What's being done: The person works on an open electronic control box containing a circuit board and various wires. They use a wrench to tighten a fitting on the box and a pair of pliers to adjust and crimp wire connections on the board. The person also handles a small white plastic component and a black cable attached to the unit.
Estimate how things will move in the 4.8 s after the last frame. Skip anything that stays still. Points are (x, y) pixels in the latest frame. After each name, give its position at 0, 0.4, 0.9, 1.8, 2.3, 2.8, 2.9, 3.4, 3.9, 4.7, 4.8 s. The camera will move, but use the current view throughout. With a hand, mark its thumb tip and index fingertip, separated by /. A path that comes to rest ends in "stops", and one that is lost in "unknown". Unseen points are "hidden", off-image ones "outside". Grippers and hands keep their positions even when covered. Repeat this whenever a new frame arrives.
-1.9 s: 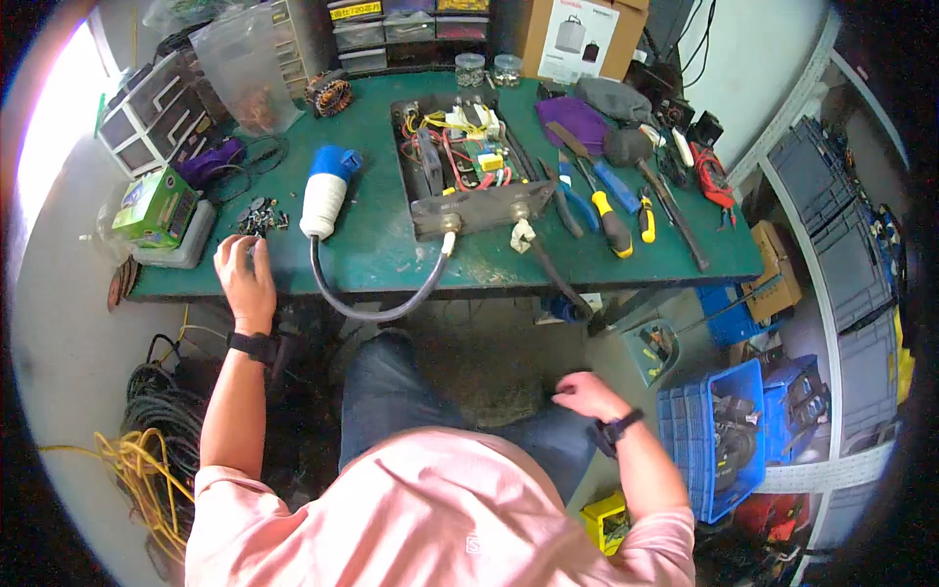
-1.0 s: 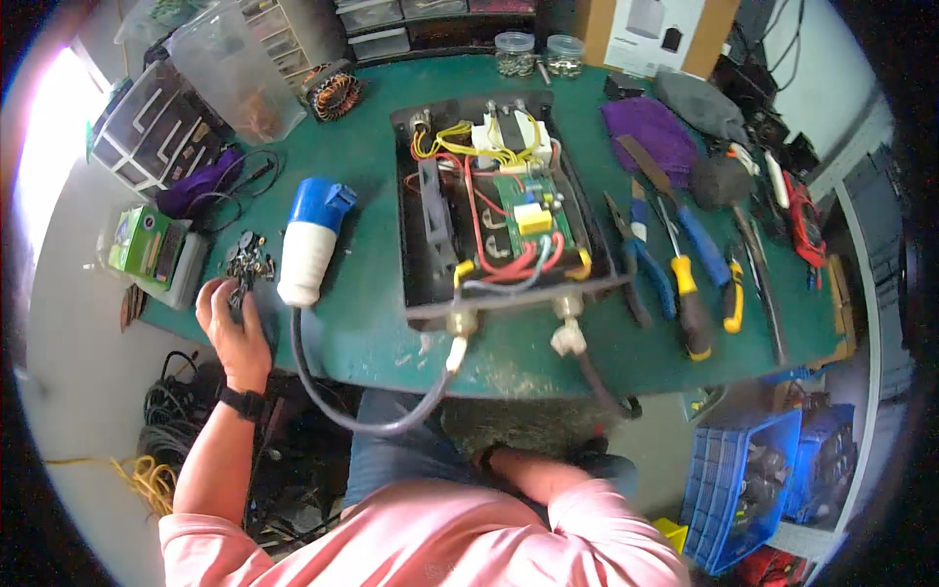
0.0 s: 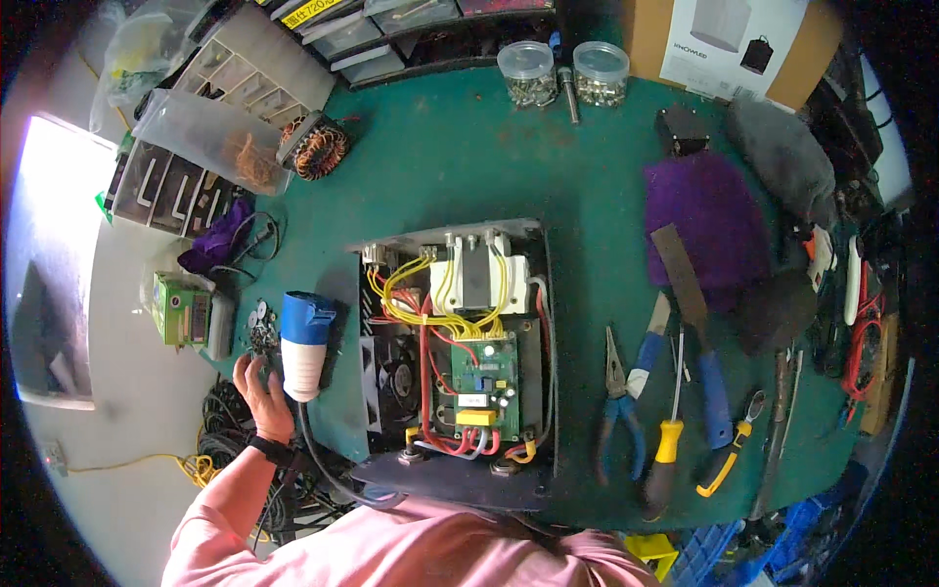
open black electronic control box: (458, 360) (458, 360) (458, 360) (458, 360) (458, 360) (439, 352) (437, 349) (447, 345) (426, 358) (408, 394) (408, 394)
left hand: (270, 376)/(258, 357) (271, 376)/(261, 357) (271, 355)/(258, 343) (294, 434)/(284, 430) (317, 430)/(299, 421) (301, 391)/(286, 384) (303, 392)/(287, 384) (304, 392)/(287, 386) (304, 389)/(286, 384) (302, 380)/(294, 376) (300, 380)/(294, 376)
right hand: (492, 488)/(497, 477) (499, 484)/(505, 470) (499, 457)/(506, 442) (500, 574)/(507, 562) (497, 555)/(505, 549) (398, 373)/(466, 376) (400, 373)/(462, 375) (424, 364)/(480, 365) (417, 380)/(471, 386) (519, 544)/(559, 526) (530, 547)/(570, 525)

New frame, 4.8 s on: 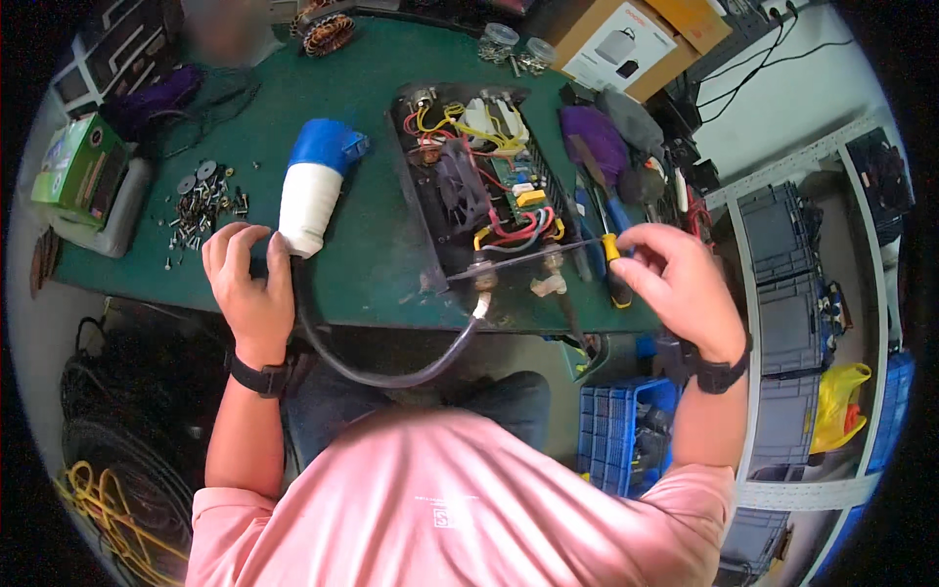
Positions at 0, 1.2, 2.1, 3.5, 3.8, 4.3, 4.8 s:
left hand: (275, 236)/(267, 231) (279, 235)/(270, 231) (284, 232)/(273, 232) (268, 232)/(266, 231) (254, 227)/(252, 225) (281, 313)/(286, 336) (299, 316)/(319, 329)
right hand: (616, 270)/(625, 248) (584, 275)/(590, 235) (592, 270)/(594, 235) (577, 285)/(593, 233) (617, 315)/(629, 281) (610, 312)/(616, 289) (593, 305)/(599, 278)

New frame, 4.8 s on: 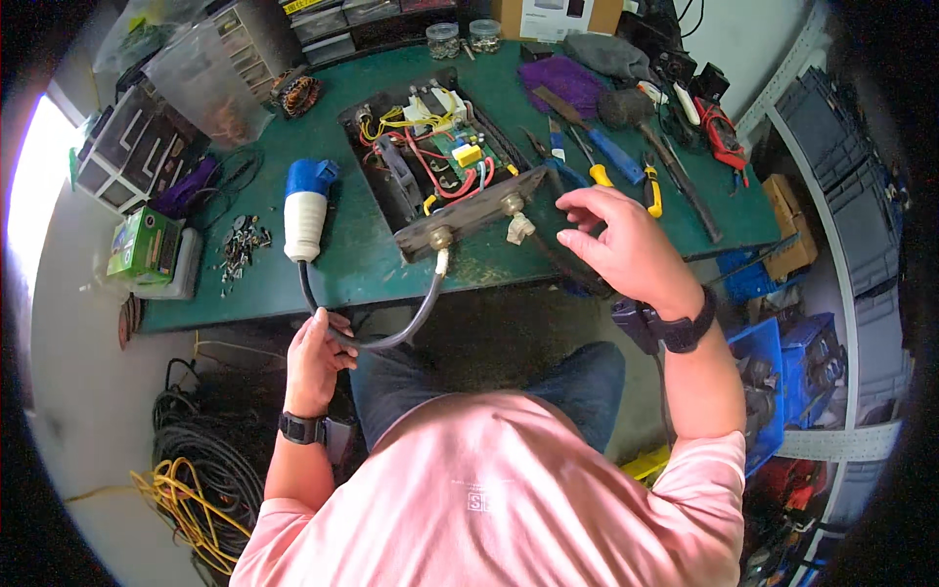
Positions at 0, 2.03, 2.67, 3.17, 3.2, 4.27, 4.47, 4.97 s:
left hand: (318, 311)/(342, 321) (408, 248)/(400, 245) (389, 203)/(372, 230) (380, 212)/(370, 239) (381, 221)/(370, 245) (384, 286)/(399, 257) (382, 282)/(399, 257) (395, 286)/(395, 256)
right hand: (563, 234)/(566, 206) (539, 197)/(539, 189) (509, 162)/(522, 166) (507, 177)/(521, 186) (508, 183)/(522, 189) (545, 238)/(536, 224) (543, 240)/(536, 224) unknown

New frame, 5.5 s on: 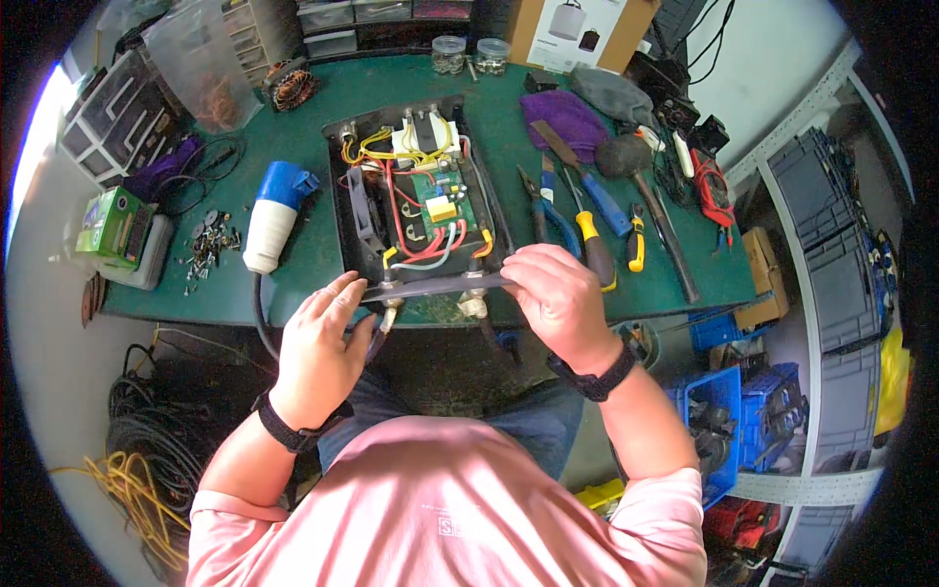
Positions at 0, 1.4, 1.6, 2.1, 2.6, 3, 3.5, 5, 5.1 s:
small silver wrench: hidden hidden hidden hidden hidden (656, 219) (656, 219) (669, 226) (624, 323)
left hand: (364, 323)/(359, 282) (370, 320)/(363, 271) (370, 320)/(363, 272) (366, 324)/(358, 269) (335, 332)/(312, 263) (291, 323)/(272, 270) (275, 328)/(266, 293) (388, 358)/(389, 318) (482, 383)/(496, 331)
right hand: (515, 287)/(510, 270) (490, 219)/(491, 215) (493, 219)/(491, 214) (535, 205)/(528, 191) (666, 259)/(667, 244) (695, 255)/(697, 247) (669, 263)/(674, 258) (703, 249)/(705, 246) (658, 314)/(666, 304)

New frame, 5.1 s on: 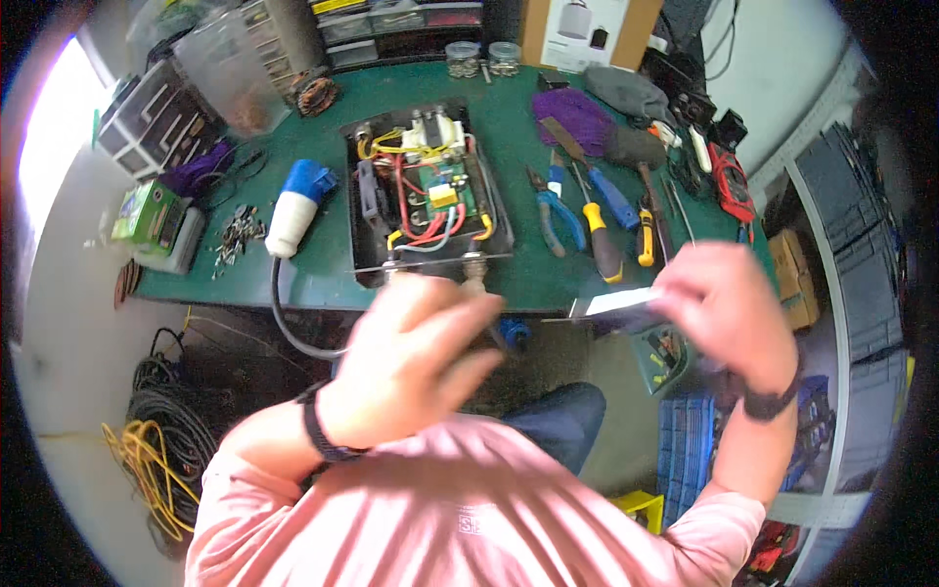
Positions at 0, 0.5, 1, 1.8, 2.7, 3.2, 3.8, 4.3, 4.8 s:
small silver wrench: (619, 302) (545, 314) (537, 240) (513, 224) (521, 206) (523, 205) (505, 198) (482, 193) (653, 134)
left hand: (472, 359)/(482, 304) (545, 336)/(542, 332) (489, 308)/(485, 281) (444, 286)/(433, 259) (447, 295)/(434, 262) (442, 295)/(432, 261) (438, 297)/(430, 260) (437, 302)/(425, 266) (422, 300)/(418, 263)
right hand: (659, 296)/(668, 286) (556, 354)/(558, 280) (566, 262)/(562, 246) (532, 237)/(545, 244) (545, 204)/(546, 198) (547, 204)/(547, 196) (527, 190)/(526, 181) (496, 179)/(485, 168) (679, 142)/(685, 145)

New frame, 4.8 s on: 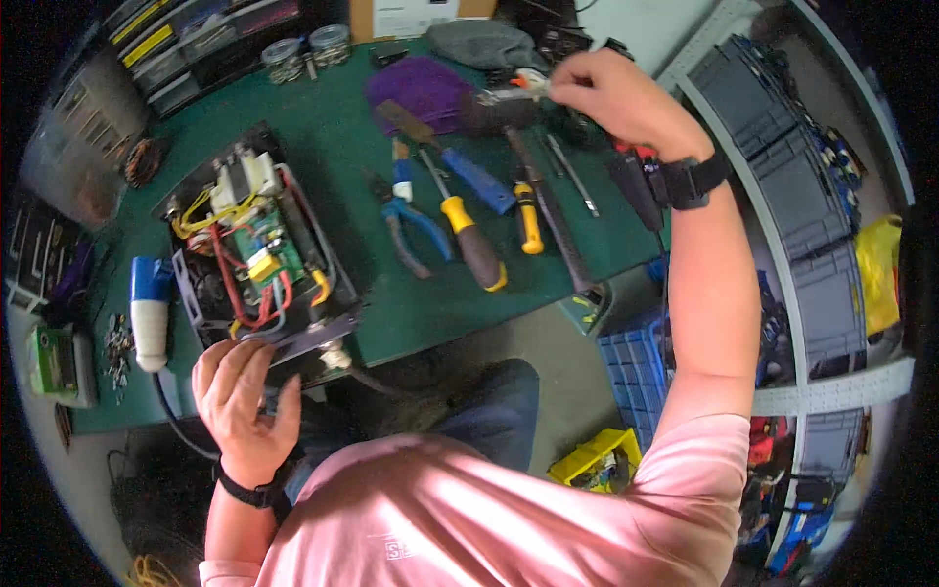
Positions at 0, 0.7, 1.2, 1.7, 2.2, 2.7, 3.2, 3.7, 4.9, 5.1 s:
open black electronic control box: (252, 249) (252, 249) (252, 249) (252, 249) (252, 249) (257, 248) (246, 273) stops
small silver wrench: (514, 92) (553, 190) (553, 190) (553, 190) (553, 190) (553, 190) (553, 190) (553, 190) (553, 190) hidden
blue-handled needle-nose pliers: (405, 220) (405, 220) (405, 220) (395, 212) (438, 190) (432, 274) (436, 249) (364, 277) (349, 271) (351, 269)
left hand: (289, 383)/(266, 350) (187, 386)/(166, 360) (188, 358)/(180, 338) (216, 376)/(185, 355) (268, 374)/(248, 360) (338, 338)/(313, 329) (298, 380)/(278, 372) (296, 388)/(275, 380) stops
right hand: (551, 94)/(560, 95) (584, 191)/(578, 185) (492, 169)/(498, 166) (409, 251)/(427, 215) (469, 195)/(455, 200) (441, 305)/(427, 281) (474, 278)/(449, 241) (419, 255)/(405, 223) (404, 252)/(373, 213) (405, 245)/(378, 223)

